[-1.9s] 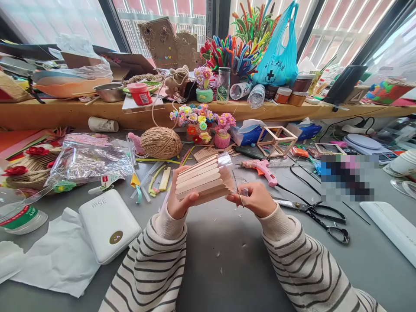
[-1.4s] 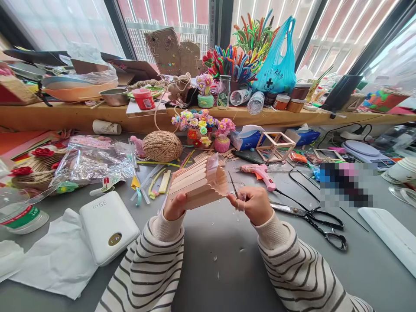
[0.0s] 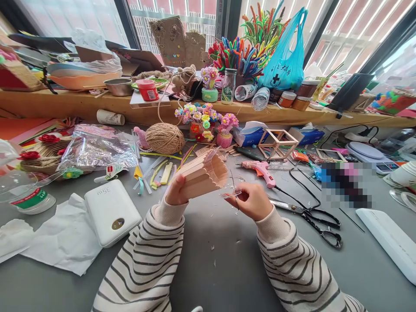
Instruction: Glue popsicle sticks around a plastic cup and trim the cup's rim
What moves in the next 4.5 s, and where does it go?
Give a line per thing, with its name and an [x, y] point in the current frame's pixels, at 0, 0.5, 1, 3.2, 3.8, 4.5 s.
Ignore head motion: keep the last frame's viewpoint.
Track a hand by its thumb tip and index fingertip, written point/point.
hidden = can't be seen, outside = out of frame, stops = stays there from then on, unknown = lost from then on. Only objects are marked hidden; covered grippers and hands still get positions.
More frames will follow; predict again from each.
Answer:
plastic cup covered with popsicle sticks: [202, 174] [203, 173] [200, 173] hidden [192, 175] [195, 177]
small metal scissors: [235, 191] [234, 191] [232, 190] [241, 185] [229, 193] [231, 199]
left hand: [184, 172]/[202, 157] [184, 172]/[199, 155] [173, 172]/[197, 157] unknown
right hand: [222, 195]/[239, 204] [220, 196]/[235, 204] [220, 197]/[228, 207] [240, 188]/[239, 202] [224, 197]/[230, 213] [223, 204]/[236, 217]

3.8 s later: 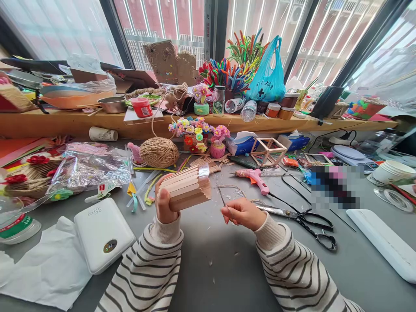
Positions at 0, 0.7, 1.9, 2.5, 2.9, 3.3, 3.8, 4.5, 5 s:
left hand: [160, 191]/[171, 176] [174, 191]/[175, 176] [160, 187]/[180, 176] [160, 186]/[177, 176] [163, 191]/[177, 178] [166, 194]/[177, 178] [167, 196]/[178, 179] [167, 189]/[179, 179] [164, 187]/[178, 178]
right hand: [220, 209]/[227, 224] [220, 215]/[233, 228] [213, 220]/[227, 217] [212, 224]/[224, 220] [212, 218]/[224, 219] [213, 213]/[230, 220] [215, 210]/[228, 223] [215, 206]/[228, 219] [218, 204]/[230, 217]

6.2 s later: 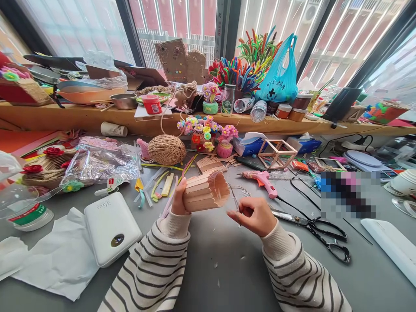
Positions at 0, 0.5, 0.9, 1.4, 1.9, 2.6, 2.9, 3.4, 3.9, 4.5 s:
small metal scissors: [237, 205] [236, 204] [237, 204] [238, 206] [238, 203] [238, 202] [239, 199] [239, 200] [241, 199] [242, 197]
left hand: [185, 177]/[201, 177] [185, 176]/[203, 176] [185, 178]/[199, 178] [190, 179]/[205, 179] [188, 177]/[203, 178] [192, 178]/[209, 180] [189, 181]/[203, 173] [196, 201]/[200, 176] unknown
right hand: [227, 212]/[247, 220] [228, 209]/[245, 221] [228, 208]/[247, 219] [226, 213]/[246, 218] [230, 203]/[246, 216] [229, 206]/[246, 218] [231, 201]/[245, 215] [229, 206]/[241, 218] [233, 204]/[244, 217] [234, 201]/[248, 213]

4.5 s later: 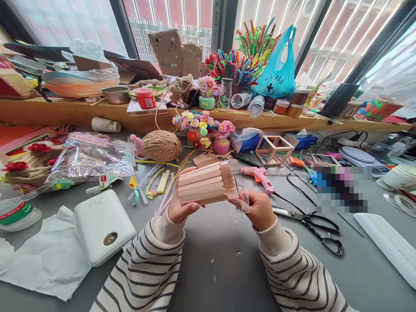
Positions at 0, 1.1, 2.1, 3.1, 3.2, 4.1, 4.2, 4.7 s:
small metal scissors: [239, 193] [240, 196] [238, 196] [234, 199] stops
left hand: [197, 206]/[191, 164] [195, 206]/[193, 169] [188, 195]/[198, 169] unknown
right hand: [230, 197]/[245, 210] [231, 199]/[246, 212] [229, 199]/[247, 213] [224, 203]/[241, 212] [224, 203]/[241, 212] [221, 207]/[240, 213] [222, 205]/[239, 212] [226, 201]/[247, 213]

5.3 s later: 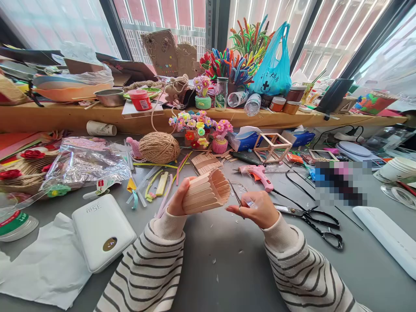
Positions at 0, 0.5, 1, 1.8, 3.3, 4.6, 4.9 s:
right hand: [226, 208]/[247, 215] [226, 207]/[250, 212] [226, 204]/[249, 211] [227, 202]/[250, 211] [225, 206]/[240, 210] [232, 201]/[246, 211] [232, 198]/[246, 212]

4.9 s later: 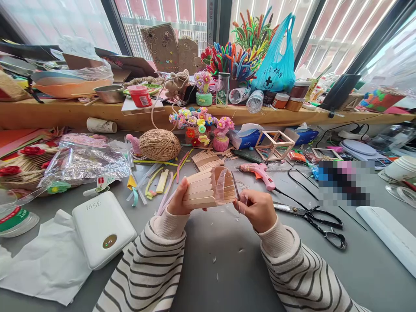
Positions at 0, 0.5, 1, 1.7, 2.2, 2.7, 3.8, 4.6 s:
left hand: [187, 177]/[207, 175] [203, 204]/[209, 172] [195, 200]/[210, 173] [194, 204]/[193, 171] [186, 195]/[193, 165] unknown
right hand: [233, 196]/[247, 210] [236, 201]/[245, 206] [235, 196]/[248, 208] [232, 204]/[249, 212] [232, 201]/[250, 211] [225, 207]/[245, 213] [225, 206]/[245, 212] [224, 204]/[247, 208]

